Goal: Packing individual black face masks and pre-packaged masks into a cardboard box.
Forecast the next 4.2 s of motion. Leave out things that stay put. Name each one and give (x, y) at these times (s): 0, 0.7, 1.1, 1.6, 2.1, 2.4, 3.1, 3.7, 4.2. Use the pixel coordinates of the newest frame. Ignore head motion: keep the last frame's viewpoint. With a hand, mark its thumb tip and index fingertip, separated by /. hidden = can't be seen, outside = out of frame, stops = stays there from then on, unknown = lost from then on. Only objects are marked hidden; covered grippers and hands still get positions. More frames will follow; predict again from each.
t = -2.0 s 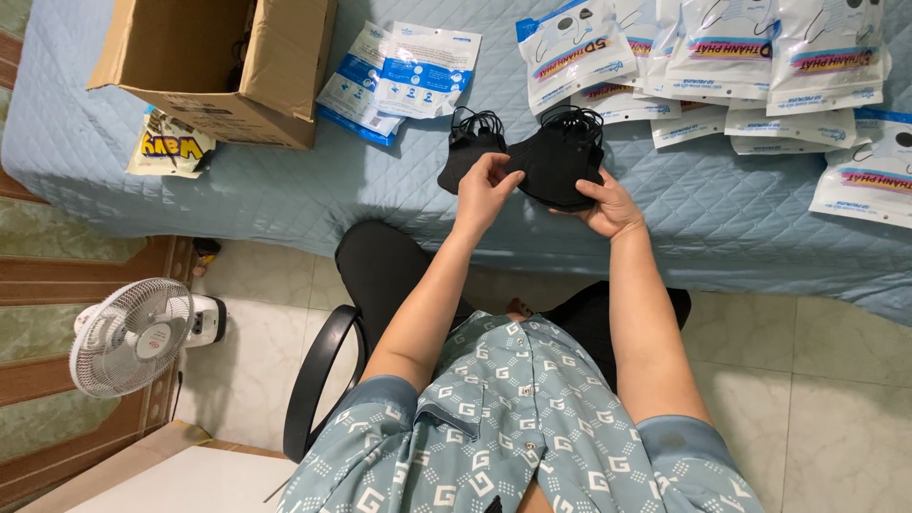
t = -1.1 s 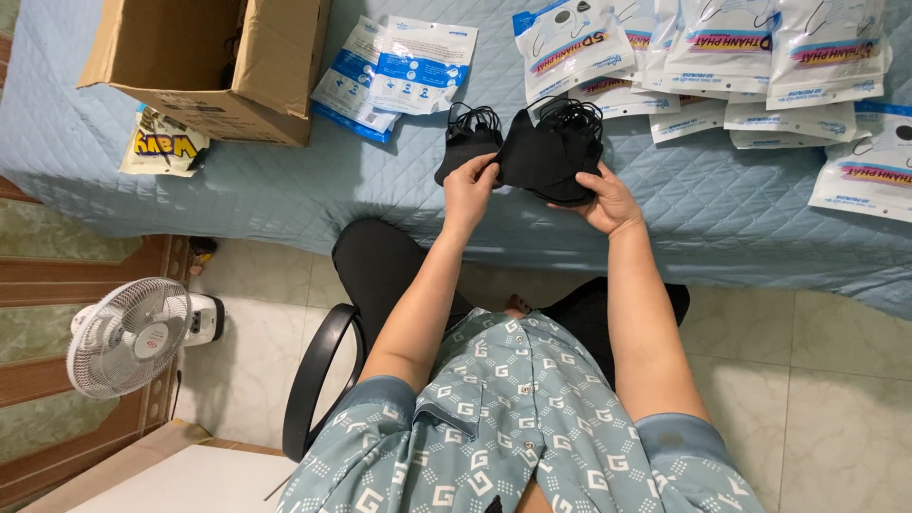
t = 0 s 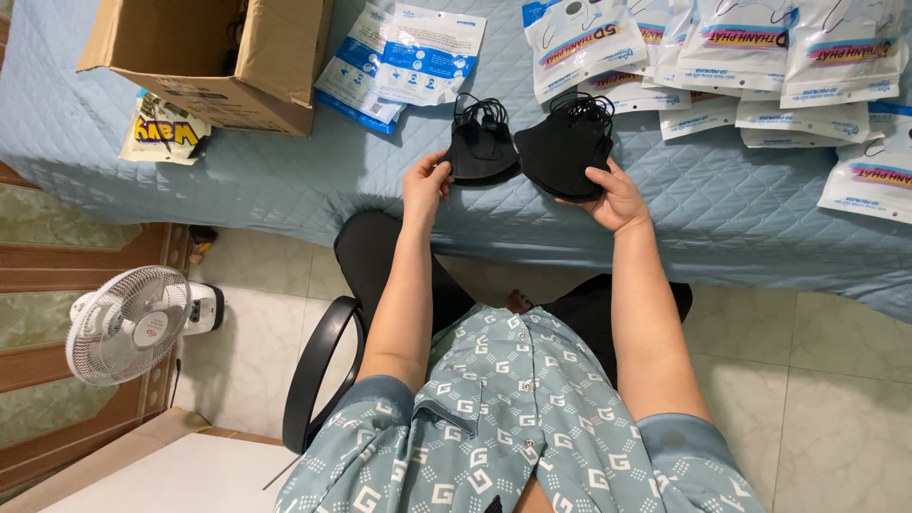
black face mask: hidden hidden hidden hidden hidden hidden (562, 154) (552, 155) (463, 102)
left hand: (446, 163)/(446, 152) (447, 164)/(446, 152) (447, 161)/(445, 152) (462, 158)/(473, 156) (463, 104)/(462, 69) (493, 116)/(497, 107) (537, 153)/(524, 132) (513, 156)/(511, 149) (435, 127)/(434, 124)

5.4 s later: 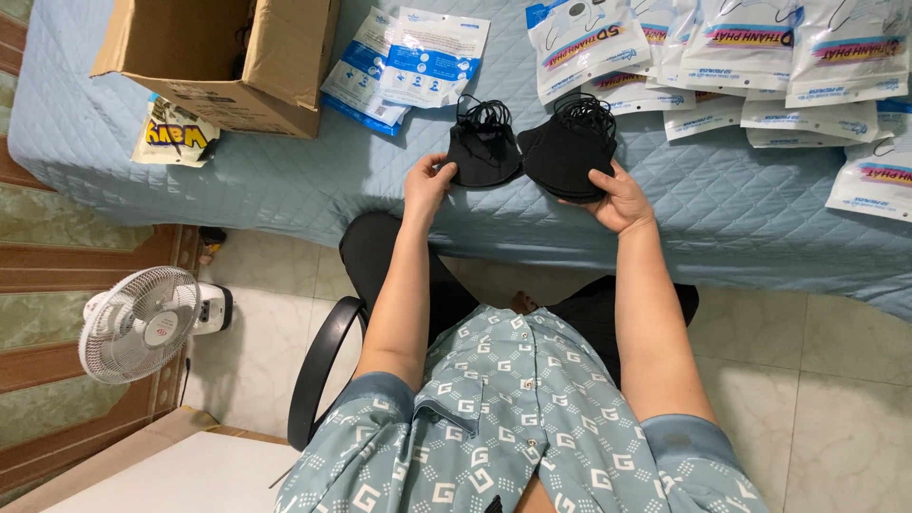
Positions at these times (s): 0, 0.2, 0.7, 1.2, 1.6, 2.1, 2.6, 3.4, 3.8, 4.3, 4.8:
left hand: (452, 165)/(449, 159) (450, 167)/(438, 157) (490, 166)/(495, 156) (500, 131)/(493, 122) (513, 142)/(496, 106) (514, 143)/(497, 106) (513, 145)/(496, 107) (510, 147)/(496, 111) (507, 147)/(496, 112) (537, 166)/(526, 150) (516, 166)/(516, 161)
right hand: (590, 174)/(587, 142) (589, 173)/(587, 141) (590, 173)/(588, 142) (591, 172)/(589, 142) (590, 170)/(588, 140) (590, 170)/(586, 140) (589, 170)/(586, 138) (591, 168)/(585, 139) (609, 147)/(577, 141) (590, 166)/(581, 142) (591, 166)/(581, 143)

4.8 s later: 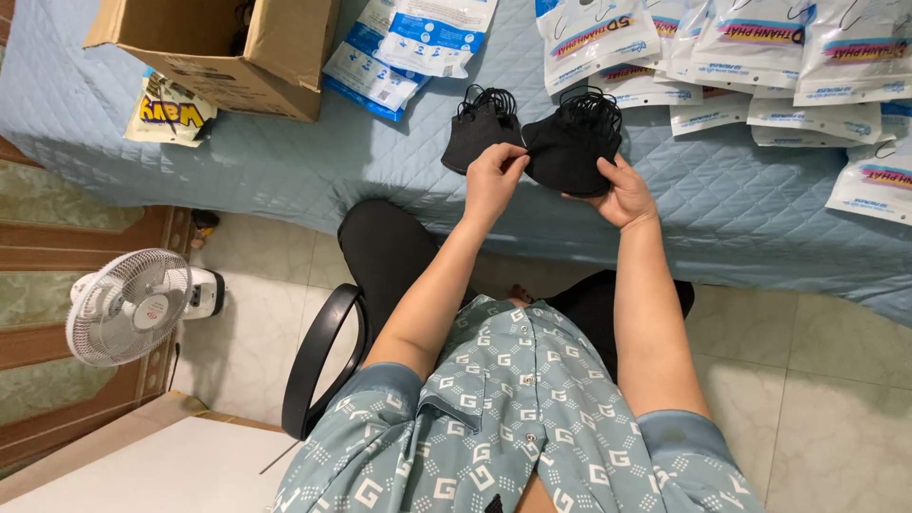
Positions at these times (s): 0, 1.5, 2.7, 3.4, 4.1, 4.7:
black face mask: (566, 150) (475, 154) stops
black face mask: hidden hidden hidden (571, 148) (555, 151) (465, 94)
left hand: (524, 156)/(524, 152) (510, 132)/(491, 91) (515, 126)/(500, 92) (549, 149)/(537, 121) (518, 152)/(517, 144) (435, 116)/(436, 109)

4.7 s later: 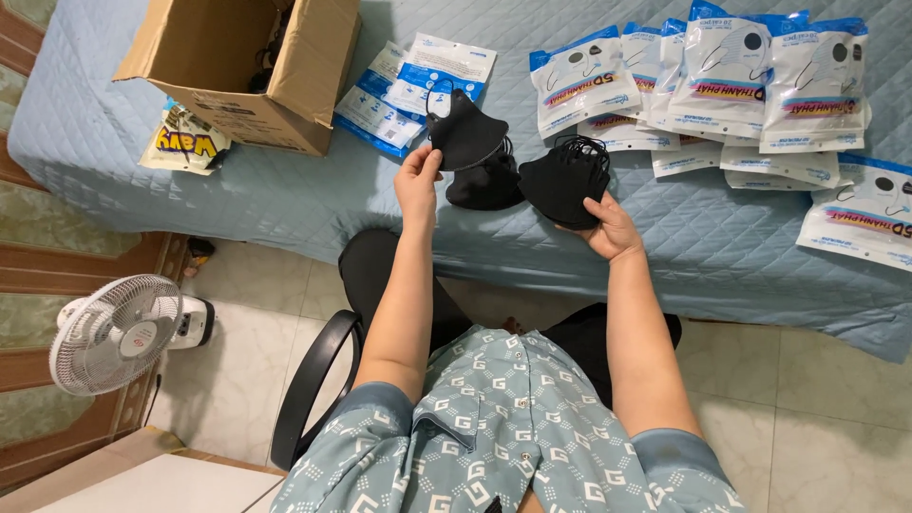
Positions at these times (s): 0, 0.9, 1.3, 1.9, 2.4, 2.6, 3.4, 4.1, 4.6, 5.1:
black face mask: (466, 134) (480, 176) (488, 177) (481, 176) (481, 176) (481, 176) (481, 176) (481, 176) (481, 176) hidden
black face mask: hidden hidden hidden hidden hidden hidden (561, 186) (552, 192) (448, 126) (474, 175)
left hand: (438, 153)/(439, 146) (454, 181)/(457, 169) (457, 177)/(453, 161) (510, 181)/(497, 150) (512, 181)/(498, 150) (511, 181)/(498, 150) (499, 162)/(493, 144) (523, 195)/(519, 178) (431, 153)/(429, 143) (453, 184)/(451, 171)

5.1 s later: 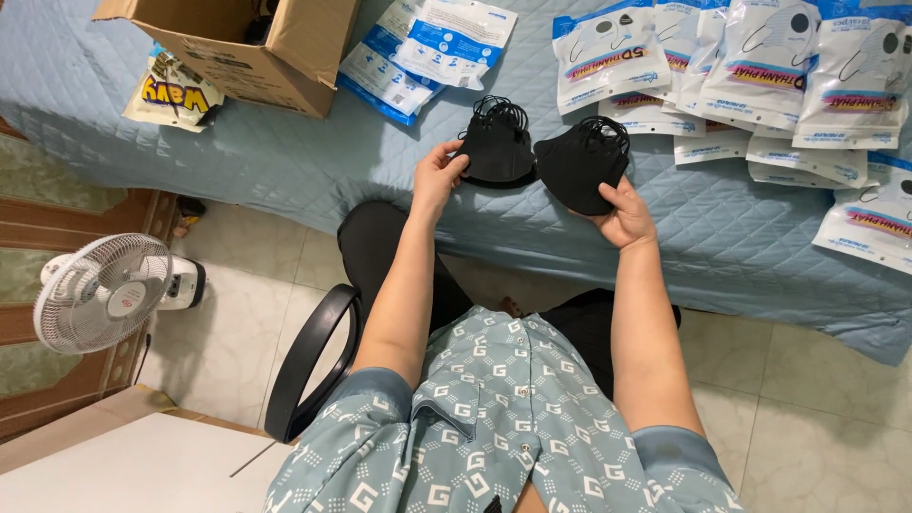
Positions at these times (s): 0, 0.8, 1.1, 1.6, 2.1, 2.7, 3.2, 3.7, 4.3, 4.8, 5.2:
black face mask: hidden hidden hidden (592, 177) (603, 179) (592, 180) (558, 151) (514, 153) (520, 161) stops
left hand: (465, 156)/(464, 142) (453, 146)/(453, 138) (452, 146)/(453, 135) (538, 178)/(535, 153) (544, 173)/(541, 150) (528, 171)/(529, 163) (485, 151)/(486, 144) (460, 162)/(461, 154) (473, 146)/(457, 129) (524, 149)/(507, 116) (524, 149)/(507, 116)

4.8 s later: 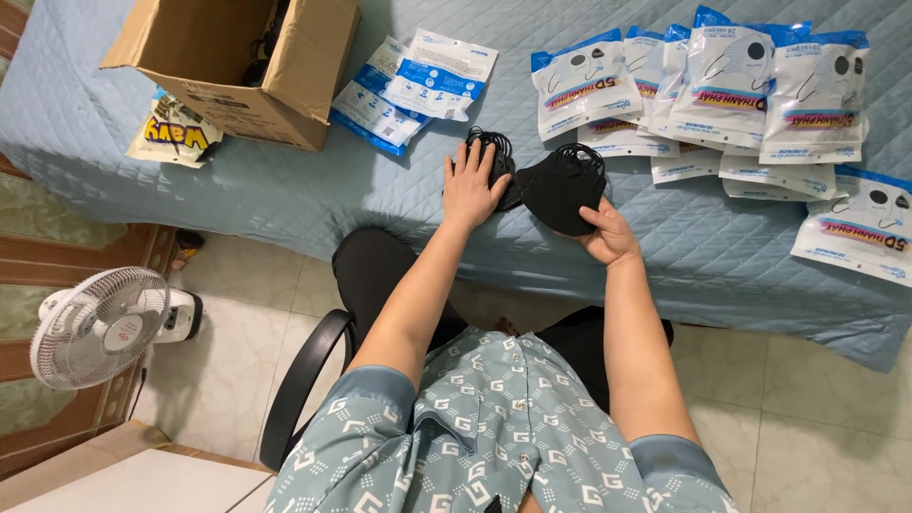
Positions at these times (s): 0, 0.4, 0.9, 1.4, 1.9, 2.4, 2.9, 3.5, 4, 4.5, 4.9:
black face mask: hidden hidden hidden hidden (563, 193) (563, 194) (561, 194) (535, 177) (478, 164) (479, 172) (481, 176)
left hand: (509, 175)/(492, 145) (510, 175)/(492, 145) (509, 175)/(492, 145) (507, 172)/(491, 144) (538, 188)/(533, 172) (528, 199)/(527, 178) (524, 198)/(525, 177) (497, 182)/(499, 171) (445, 174)/(446, 165) (441, 182)/(440, 171) (446, 186)/(446, 178)

